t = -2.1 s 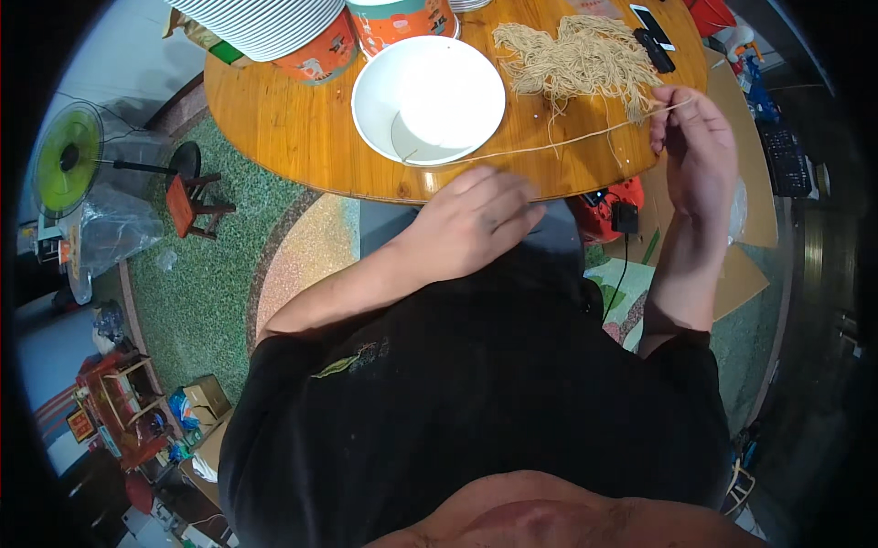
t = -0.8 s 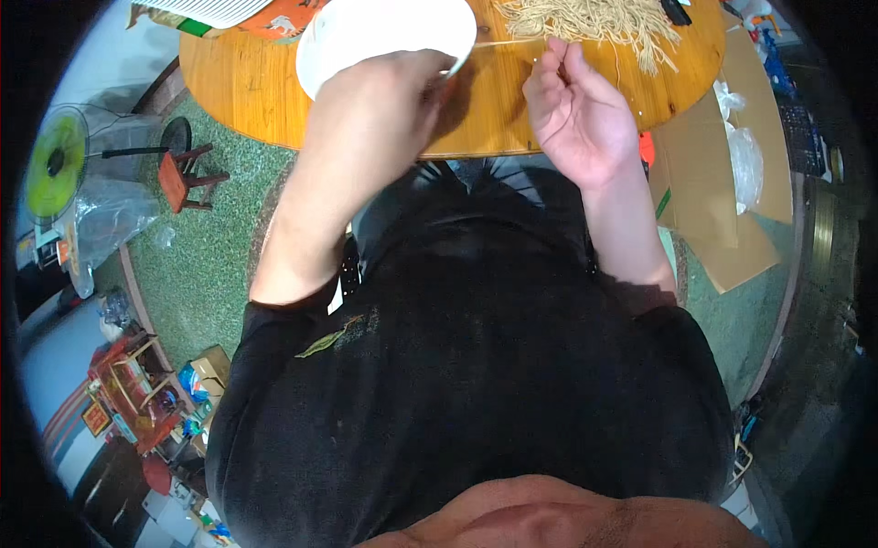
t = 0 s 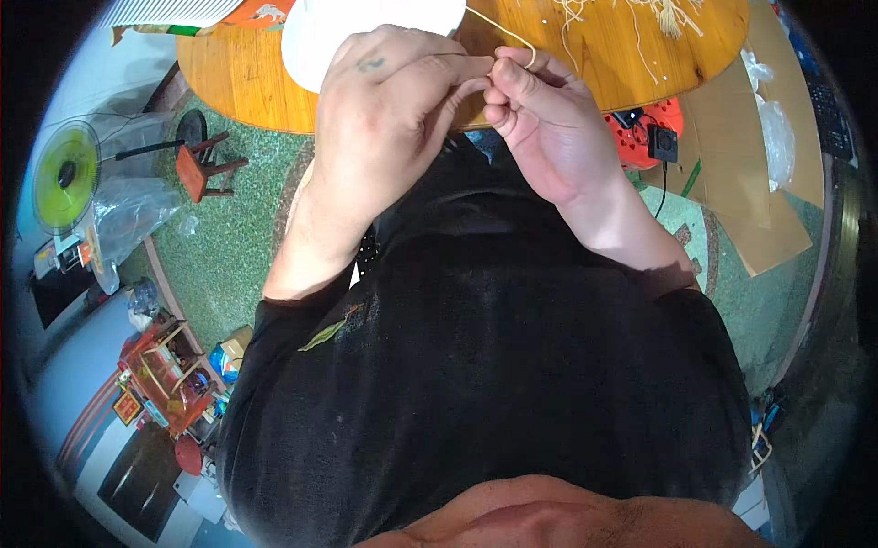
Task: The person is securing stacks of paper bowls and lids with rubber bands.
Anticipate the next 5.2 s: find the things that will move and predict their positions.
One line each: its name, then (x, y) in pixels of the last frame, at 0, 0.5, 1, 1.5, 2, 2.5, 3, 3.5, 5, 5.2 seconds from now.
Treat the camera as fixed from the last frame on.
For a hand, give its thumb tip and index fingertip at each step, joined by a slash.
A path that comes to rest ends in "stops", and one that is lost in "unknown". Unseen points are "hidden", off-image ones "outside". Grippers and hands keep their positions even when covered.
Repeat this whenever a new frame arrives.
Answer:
orange paper bowl with white inside: (373, 22) (373, 22) (388, 48) (406, 51) (410, 52) (409, 52) (384, 45) (392, 45) (411, 53) (407, 48)
piece of tan twine: (510, 33) (471, 56) (462, 45) (457, 43) (457, 43) (461, 41) (463, 32) (458, 48) (478, 43) (471, 45)
left hand: (471, 84)/(479, 64) (465, 100)/(460, 91) (401, 44)/(404, 36) (412, 56)/(425, 45) (412, 62)/(433, 47) (429, 68)/(437, 63) (440, 37)/(441, 31) (445, 43)/(438, 40) (493, 81)/(487, 57) (461, 67)/(456, 51)
right hand: (519, 67)/(502, 52) (478, 108)/(477, 74) (466, 75)/(474, 68) (462, 66)/(475, 64) (458, 66)/(470, 63) (444, 74)/(454, 69) (480, 43)/(511, 40) (471, 55)/(498, 42) (489, 55)/(526, 47) (475, 64)/(512, 57)

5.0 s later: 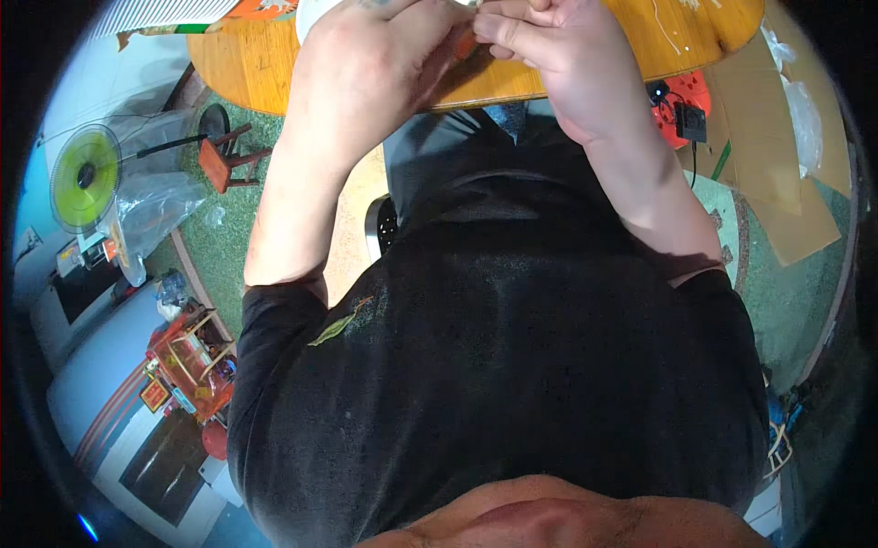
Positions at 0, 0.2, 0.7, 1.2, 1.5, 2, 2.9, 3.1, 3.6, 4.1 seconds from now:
orange paper bowl with white inside: (392, 14) (395, 13) (402, 17) (405, 19) (404, 21) (412, 32) (419, 40) (418, 42) (418, 42) (426, 40)
piece of tan twine: (475, 5) (469, 9) hidden hidden hidden (455, 14) (461, 18) (458, 21) (463, 22) (468, 20)
left hand: (492, 40)/(481, 15) (460, 31)/(451, 14) (456, 2)/(452, 14) outside/(456, 9) outside/(448, 11) (439, 5)/(443, 19) (457, 12)/(462, 11) (465, 2)/(469, 7) (470, 4)/(474, 13) (462, 5)/(468, 13)
right hand: (491, 20)/(530, 9) (476, 29)/(515, 18) (480, 19)/(511, 5) (472, 29)/(491, 13) (477, 9)/(498, 1) (482, 29)/(498, 14) (483, 16)/(502, 5) (493, 23)/(511, 10) (500, 15)/(519, 13) (489, 26)/(515, 20)

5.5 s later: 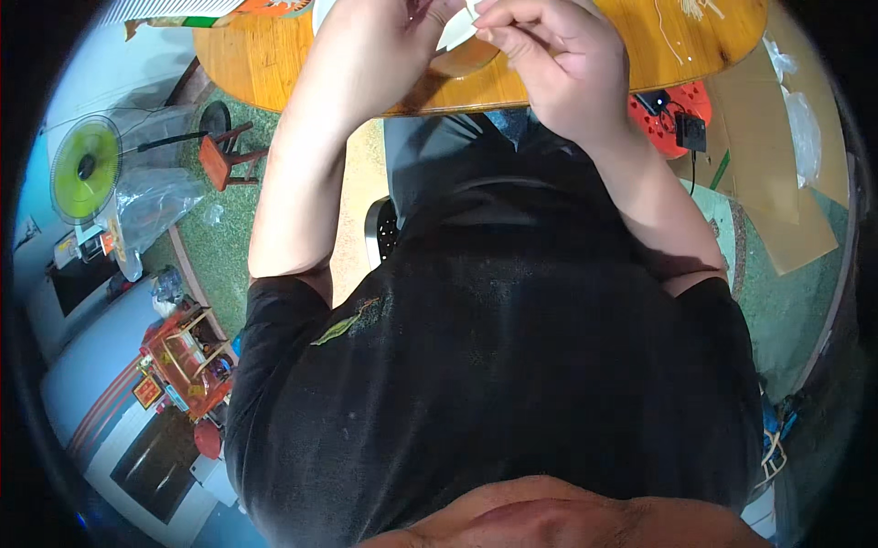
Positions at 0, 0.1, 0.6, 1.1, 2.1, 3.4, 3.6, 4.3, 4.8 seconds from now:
orange paper bowl with white inside: (442, 30) (435, 31) (424, 29) (441, 44) (425, 44) (418, 47) (416, 48) (400, 41) (426, 48)
piece of tan twine: (468, 11) (465, 11) (452, 13) (460, 20) (476, 32) (478, 29) (484, 32) (472, 25) (486, 39)
left hand: (455, 2)/outside outside outside outside (461, 42)/(456, 36) (470, 40)/(457, 23) (469, 34)/(458, 27) (458, 17)/outside (476, 23)/outside
right hand: (496, 33)/(498, 31) (495, 31)/(493, 30) (482, 16)/(486, 23) (483, 25)/(480, 31) (495, 33)/(482, 36) (504, 19)/(491, 25) (502, 21)/(492, 24) outside/(474, 6) (501, 6)/(515, 1)

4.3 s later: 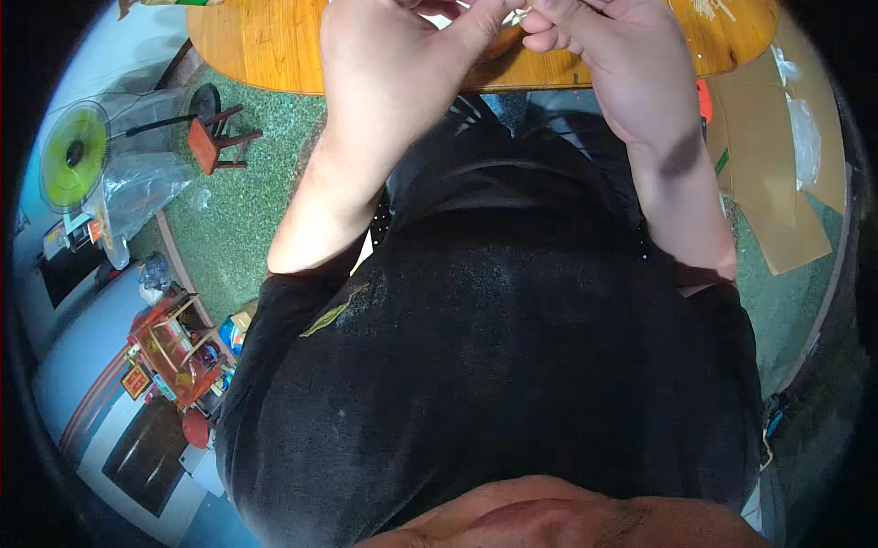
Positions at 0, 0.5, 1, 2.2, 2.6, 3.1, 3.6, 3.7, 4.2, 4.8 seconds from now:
orange paper bowl with white inside: (439, 19) (468, 29) (472, 28) (486, 31) (495, 31) (498, 36) (501, 49) stops
piece of tan twine: (519, 12) (532, 29) (520, 20) hidden hidden hidden hidden hidden hidden hidden
left hand: (506, 3)/outside (526, 12)/outside outside outside outside outside (548, 5)/outside (572, 9)/outside (543, 14)/outside (546, 5)/outside
right hand: outside outside outside (545, 10)/outside outside (542, 2)/outside (546, 1)/outside stops

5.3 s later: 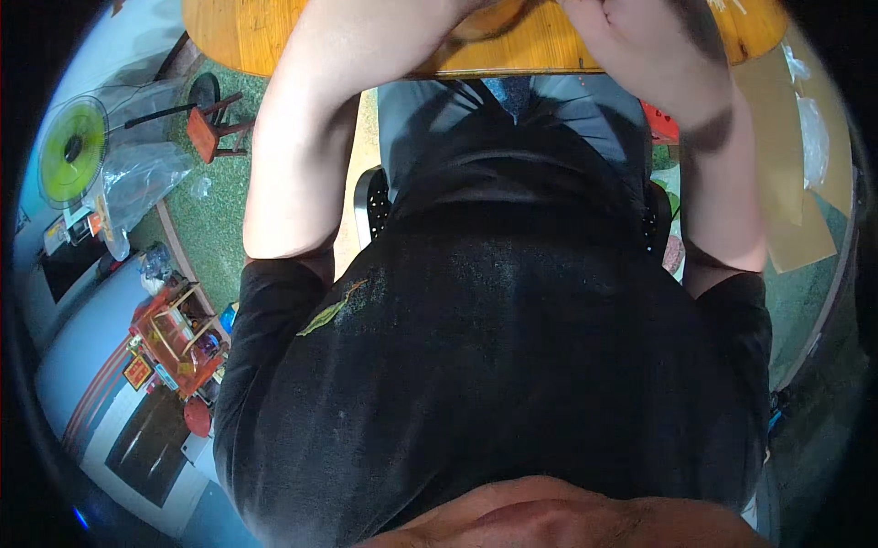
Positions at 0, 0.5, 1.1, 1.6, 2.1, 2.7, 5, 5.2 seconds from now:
orange paper bowl with white inside: (487, 19) (487, 18) (480, 14) outside outside outside hidden hidden
piece of tan twine: hidden hidden outside outside (562, 3) hidden hidden hidden
left hand: outside outside outside outside (550, 66)/outside (480, 22)/(440, 6) unknown
right hand: outside outside outside/(569, 18) outside/(599, 12) (570, 4)/(632, 32) (650, 30)/outside outside outside

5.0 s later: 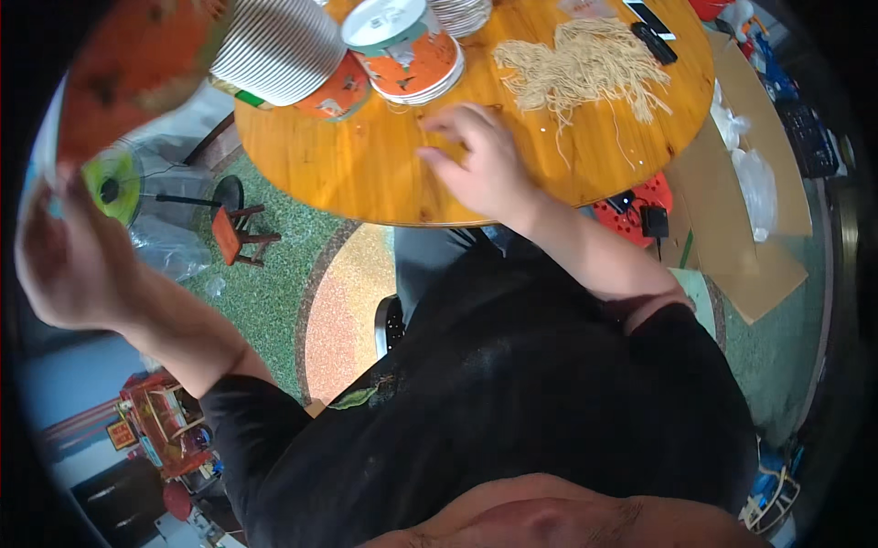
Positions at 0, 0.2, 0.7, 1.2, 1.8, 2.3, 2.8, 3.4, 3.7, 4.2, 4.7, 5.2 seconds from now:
orange paper bowl with white inside: hidden (350, 103) (434, 119) (422, 130) (422, 130) (422, 130) (403, 115) (452, 180) (454, 176) (432, 181) (415, 182) (411, 201)
piece of tan twine: hidden hidden (563, 149) (513, 157) (500, 214) (493, 223) (544, 158) (490, 140) (495, 135) (460, 174) (469, 176) (515, 178)
right hand: (426, 146)/(432, 122) (563, 142)/(568, 139) (564, 133)/(566, 125) (538, 150)/(543, 142) (511, 214)/(516, 203) (502, 225)/(501, 218) (550, 118)/(540, 115) (512, 160)/(513, 163) (499, 141)/(502, 149) (474, 175)/(475, 175) (476, 180)/(471, 179) (453, 225)/(459, 220)

